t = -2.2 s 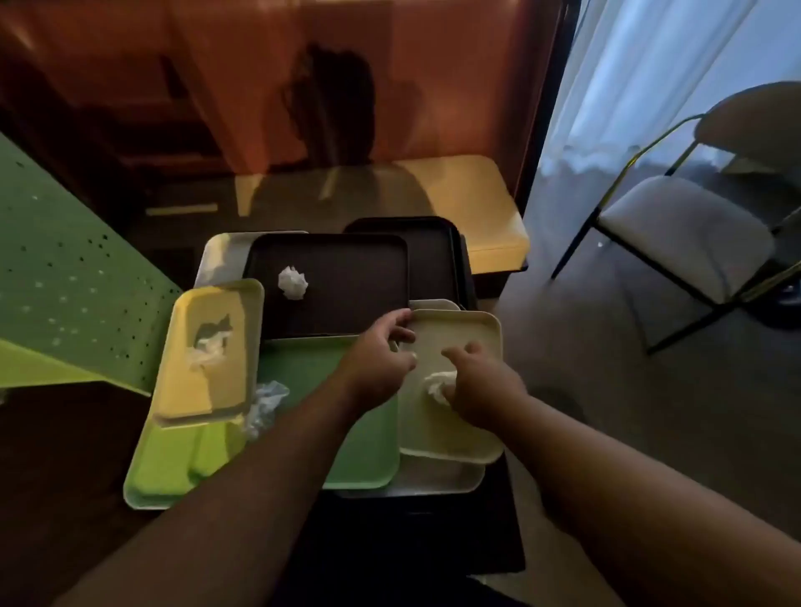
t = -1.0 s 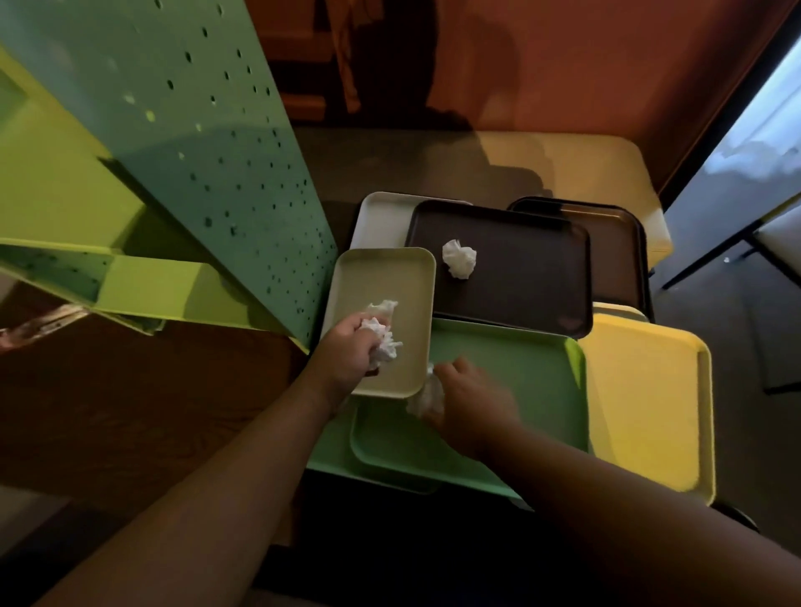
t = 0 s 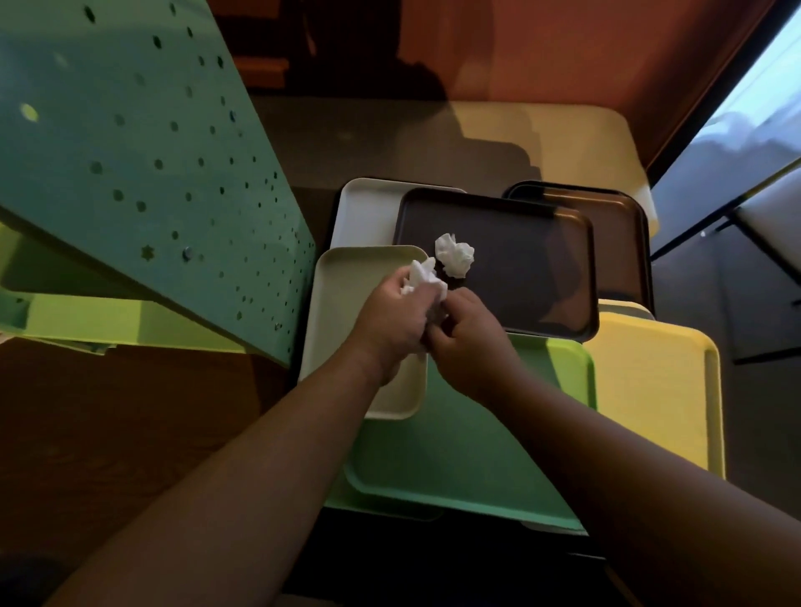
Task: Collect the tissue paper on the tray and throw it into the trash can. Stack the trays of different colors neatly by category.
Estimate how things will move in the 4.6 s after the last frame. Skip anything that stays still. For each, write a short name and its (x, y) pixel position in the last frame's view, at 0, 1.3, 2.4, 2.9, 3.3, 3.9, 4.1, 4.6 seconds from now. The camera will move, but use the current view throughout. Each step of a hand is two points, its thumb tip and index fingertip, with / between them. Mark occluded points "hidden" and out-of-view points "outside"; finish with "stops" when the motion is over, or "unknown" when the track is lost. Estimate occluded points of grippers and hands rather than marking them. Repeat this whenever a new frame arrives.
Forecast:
crumpled white tissue: (454, 255) outside hidden hidden hidden hidden hidden hidden
small yellow tray: (653, 394) (653, 394) (653, 394) (653, 394) (653, 394) (628, 408) (644, 410) (467, 288)
left hand: (435, 278)/(437, 272) outside outside outside (768, 365)/(763, 316) (578, 404)/(578, 355) (551, 394)/(550, 344) (406, 347)/(429, 307)
right hand: (420, 322)/(418, 317) outside outside outside outside/(753, 324) (703, 435)/(710, 433) (722, 432)/(721, 436) (539, 285)/(531, 287)

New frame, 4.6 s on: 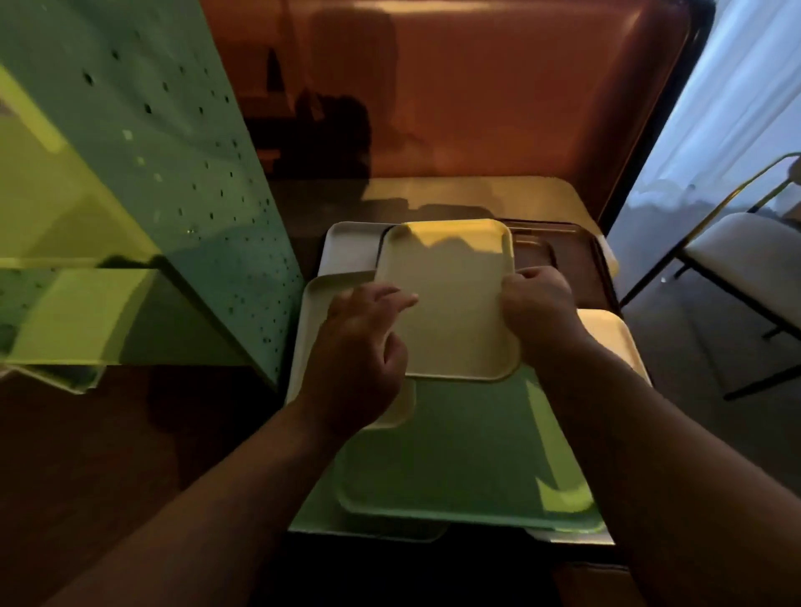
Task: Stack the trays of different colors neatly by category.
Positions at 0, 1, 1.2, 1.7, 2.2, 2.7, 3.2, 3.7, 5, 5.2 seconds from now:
small yellow tray: (444, 298) (375, 365) (415, 411) (449, 399) (464, 413) (471, 398) (476, 263) (473, 282) (568, 395) (598, 416)
small yellow tray: (338, 344) (389, 401) (423, 395) (447, 379) (461, 395) (467, 378) (473, 259) (470, 278) (556, 372) (585, 396)
green tray: (463, 444) (463, 444) (463, 444) (463, 444) (462, 420) (466, 401) (478, 269) (474, 284) (567, 398) (593, 408)
brown tray: (531, 254) (531, 254) (531, 254) (531, 254) (531, 254) (531, 254) (531, 254) (531, 254) (574, 480) (592, 483)
left hand: (389, 335)/(408, 295) (327, 381)/(307, 330) (344, 363)/(311, 313) (345, 377)/(340, 372) (391, 417)/(382, 418) (376, 421)/(362, 427) (407, 269)/(387, 250) (412, 283)/(391, 268) (518, 397)/(494, 352) (563, 399)/(523, 386)
right hand: (506, 281)/(501, 287) (419, 359)/(421, 353) (438, 416)/(434, 390) (539, 413)/(528, 419) (552, 409)/(551, 393) (551, 398)/(566, 397) (545, 268)/(557, 283) (539, 286)/(550, 299) (695, 444)/(645, 438) (681, 446)/(660, 444)

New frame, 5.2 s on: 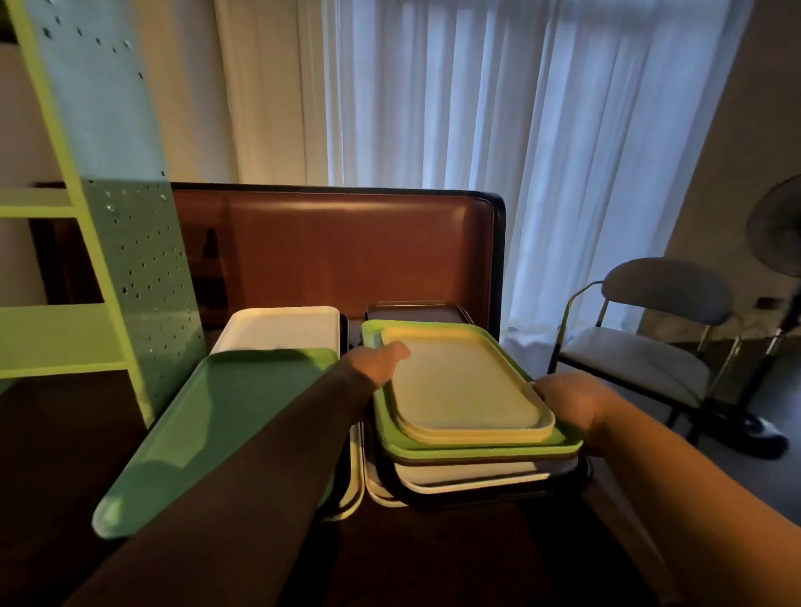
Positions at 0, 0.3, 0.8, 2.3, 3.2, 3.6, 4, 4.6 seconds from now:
small yellow tray: (463, 382) (463, 382) (466, 385) (412, 292) (417, 312) (401, 337) (418, 330) (473, 356)
small yellow tray: (463, 392) (463, 392) (466, 395) (412, 302) (417, 322) (401, 348) hidden hidden
green tray: (466, 389) (468, 388) (467, 389) (399, 277) (409, 329) (404, 378) (429, 351) (500, 300)
brown tray: (482, 459) (479, 459) (480, 458) (430, 342) (434, 388) (418, 415) (428, 440) hidden
white tray: (486, 474) (486, 474) (485, 475) (439, 359) (442, 390) (421, 411) (425, 437) hidden
brown tray: (417, 313) (417, 313) (417, 313) (433, 368) (465, 399) (424, 437) (431, 453) hidden
left hand: (418, 347)/(400, 373) (419, 366)/(395, 373) (418, 366)/(395, 374) (374, 301)/(373, 305) (368, 321)/(368, 316) (357, 338)/(350, 347) (372, 328)/(366, 297) (443, 336)/(406, 287)
right hand: (530, 387)/(523, 403) (527, 386)/(529, 403) (532, 399)/(532, 412) (495, 362)/(502, 363) (549, 363)/(530, 349) (517, 372)/(492, 356) (501, 333)/(482, 350) (533, 324)/(542, 317)

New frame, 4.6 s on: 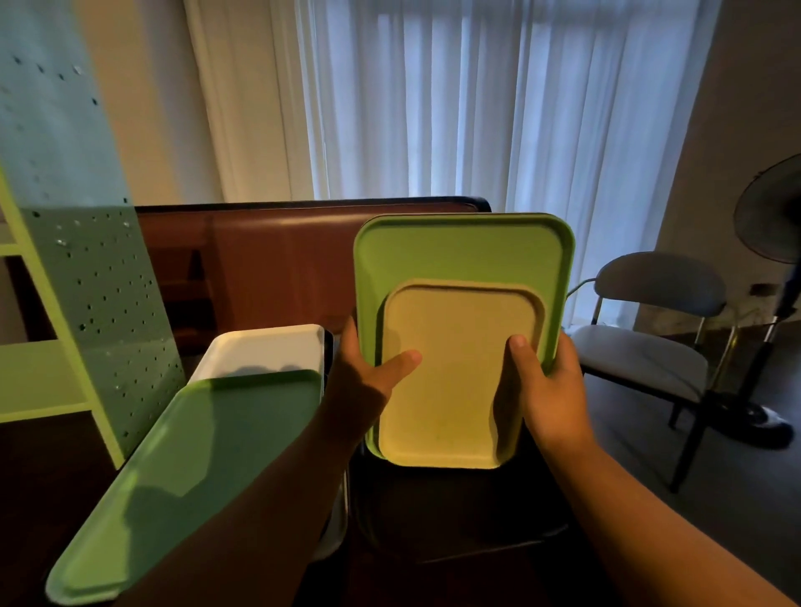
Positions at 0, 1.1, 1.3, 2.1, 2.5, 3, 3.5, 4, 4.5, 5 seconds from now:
small yellow tray: (456, 373) (277, 423) (276, 430) (300, 403) (299, 404) (314, 400) (312, 390) (354, 358) (343, 370) (326, 364)
green tray: (461, 325) (273, 436) (266, 441) (292, 414) (292, 411) (300, 403) (296, 394) (339, 359) (329, 370) (311, 368)
brown tray: hidden (260, 513) (249, 528) (281, 475) (282, 490) (290, 485) (285, 471) (319, 422) (314, 432) (300, 430)
white tray: hidden (260, 525) (249, 538) (282, 484) (283, 498) (291, 492) (285, 478) (320, 428) (314, 438) (301, 438)
brown tray: hidden (272, 527) (257, 544) (286, 491) (288, 488) (292, 486) (295, 483) (320, 436) (315, 446) (303, 446)
green tray: (200, 469) (200, 469) (155, 541) (194, 474) (195, 461) (270, 500) (286, 495) (323, 442) (317, 455) (304, 455)
white tray: (263, 352) (263, 352) (263, 352) (263, 352) (263, 352) (263, 352) (263, 352) (263, 352) (233, 384) (220, 372)
left hand: (422, 354)/(382, 304) (187, 386)/(203, 393) (119, 426)/(142, 452) (100, 449)/(106, 466) (115, 433)/(126, 443) (170, 417)/(186, 427) (191, 368)/(223, 382) (181, 420)/(169, 397) (181, 432)/(167, 411) (182, 405)/(186, 409)
right hand: (516, 336)/(525, 327) (334, 417)/(313, 420) (323, 431)/(304, 426) (344, 410)/(335, 395) (347, 396)/(329, 384) (357, 386)/(330, 379) (354, 380)/(332, 371) (384, 359)/(369, 346) (377, 366)/(360, 353) (365, 360)/(348, 346)

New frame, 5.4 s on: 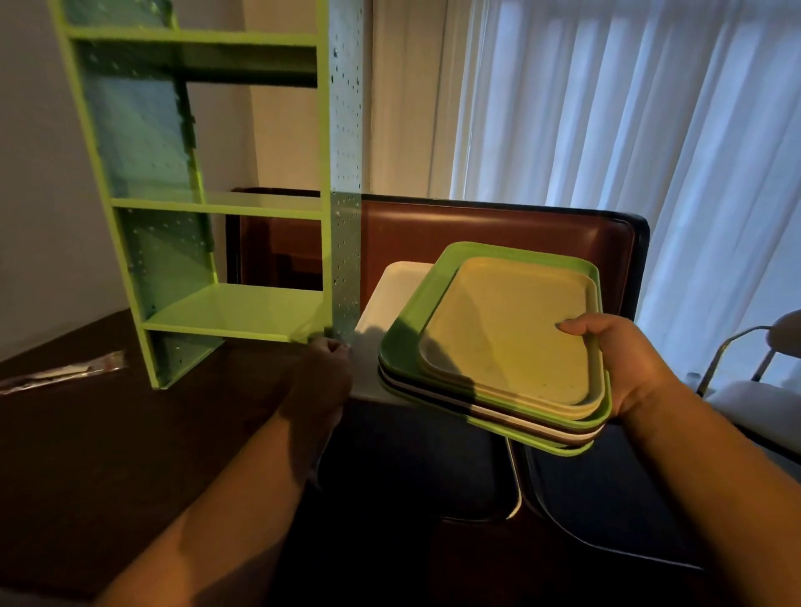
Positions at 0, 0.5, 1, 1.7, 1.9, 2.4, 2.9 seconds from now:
small yellow tray: (513, 334) (496, 346) (445, 347) (431, 369) (428, 378) (433, 379) (462, 311)
green tray: (499, 334) (477, 345) (436, 318) (429, 336) (428, 340) (432, 334) (453, 278)
brown tray: (486, 405) (463, 423) hidden hidden hidden hidden hidden
white tray: (486, 413) (463, 431) hidden hidden hidden hidden hidden
brown tray: (483, 419) (461, 441) hidden hidden hidden hidden hidden
green tray: (483, 427) (459, 448) hidden hidden hidden hidden hidden
white tray: (390, 325) (463, 485) hidden hidden hidden hidden hidden
left hand: (343, 342)/(343, 349) (372, 344)/(392, 350) (392, 345)/(367, 340) (381, 358)/(349, 317) (380, 373)/(360, 352) (387, 373)/(353, 347) (424, 303)/(388, 285)
right hand: (557, 328)/(533, 314) (544, 343)/(514, 330) (496, 314)/(502, 288) (491, 346)/(500, 322) (490, 356)/(491, 338) (489, 363)/(492, 346) (516, 271)/(503, 286)

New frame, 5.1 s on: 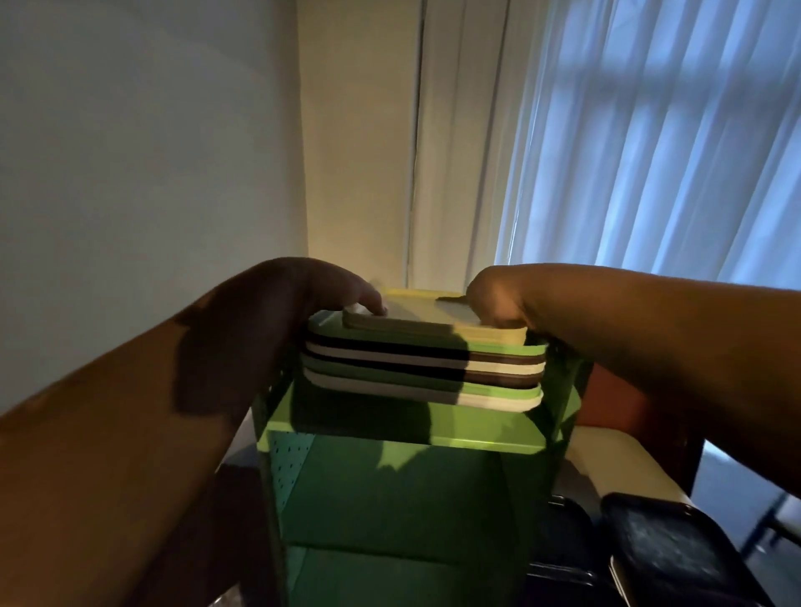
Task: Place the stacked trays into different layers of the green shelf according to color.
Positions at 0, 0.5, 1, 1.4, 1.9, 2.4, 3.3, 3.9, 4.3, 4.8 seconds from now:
small yellow tray: (432, 315) (440, 335) (435, 345) (497, 346) (497, 346) hidden hidden hidden hidden hidden
green tray: (425, 335) (434, 354) (435, 365) (495, 387) (495, 387) hidden hidden hidden hidden hidden
brown tray: (425, 352) (433, 402) (436, 405) (495, 403) (495, 403) hidden hidden hidden hidden hidden
white tray: (425, 362) (433, 411) (436, 414) (494, 412) (494, 412) hidden hidden hidden hidden hidden
brown tray: (423, 373) (433, 420) (435, 422) (492, 422) (492, 422) hidden hidden hidden hidden hidden
green tray: (422, 383) (433, 428) (434, 429) (487, 433) (487, 433) hidden hidden hidden hidden hidden
white tray: (421, 394) (433, 437) (434, 438) (484, 444) (484, 444) hidden hidden hidden hidden hidden
large black tray: hidden outside outside outside outside outside (715, 605) (704, 602) outside outside
large black tray: (670, 548) (670, 548) (670, 548) (670, 548) (670, 548) (670, 548) (689, 586) outside outside outside
left hand: (381, 323)/(368, 325) (398, 322)/(373, 333) (403, 319)/(385, 319) (597, 242)/(590, 207) (762, 376)/(724, 361) outside (670, 579)/(626, 558) (686, 592)/(639, 568) (695, 604)/(655, 582) outside
right hand: (480, 322)/(479, 315) (493, 346)/(490, 340) (472, 342)/(475, 343) (618, 238)/(586, 222) (787, 392)/(761, 357) outside (789, 595)/(765, 574) outside/(756, 578) outside outside

